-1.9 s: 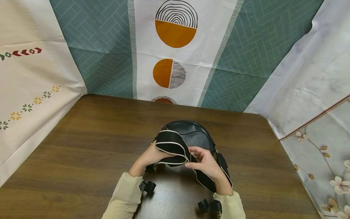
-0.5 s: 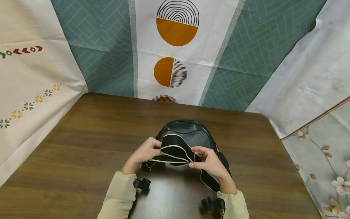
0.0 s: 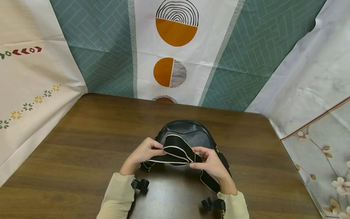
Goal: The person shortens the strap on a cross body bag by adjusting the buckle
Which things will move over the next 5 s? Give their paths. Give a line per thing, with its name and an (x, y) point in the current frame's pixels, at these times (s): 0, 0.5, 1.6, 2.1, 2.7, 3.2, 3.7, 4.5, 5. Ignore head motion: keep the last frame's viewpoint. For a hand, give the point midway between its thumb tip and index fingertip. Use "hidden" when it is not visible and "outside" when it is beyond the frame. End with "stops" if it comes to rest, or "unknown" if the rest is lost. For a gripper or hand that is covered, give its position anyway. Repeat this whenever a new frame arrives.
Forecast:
left hand: (162, 155) (162, 151) (148, 149) (141, 147) (134, 145) (130, 144) (125, 143) (128, 148) (148, 148)
right hand: (189, 158) (193, 157) (195, 157) (197, 156) stops

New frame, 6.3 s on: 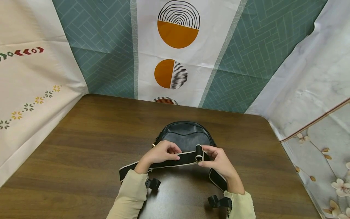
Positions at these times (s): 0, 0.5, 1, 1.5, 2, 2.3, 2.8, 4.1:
left hand: (179, 157) (179, 159) (177, 152) (175, 151) (166, 150) (160, 149) (159, 150) (178, 151)

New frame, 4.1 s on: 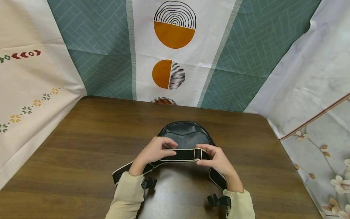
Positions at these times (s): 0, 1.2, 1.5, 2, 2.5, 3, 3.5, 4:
left hand: (176, 151) (195, 157) (192, 155) stops

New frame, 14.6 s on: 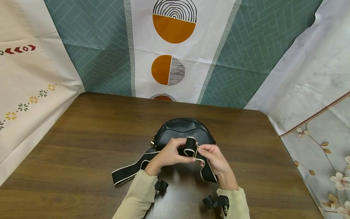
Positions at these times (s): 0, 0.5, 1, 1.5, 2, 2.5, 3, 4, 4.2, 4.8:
right hand: (196, 152) (198, 155) (199, 156) (198, 155) (195, 153) (200, 158) (199, 157) (200, 156) (201, 158) (199, 156)

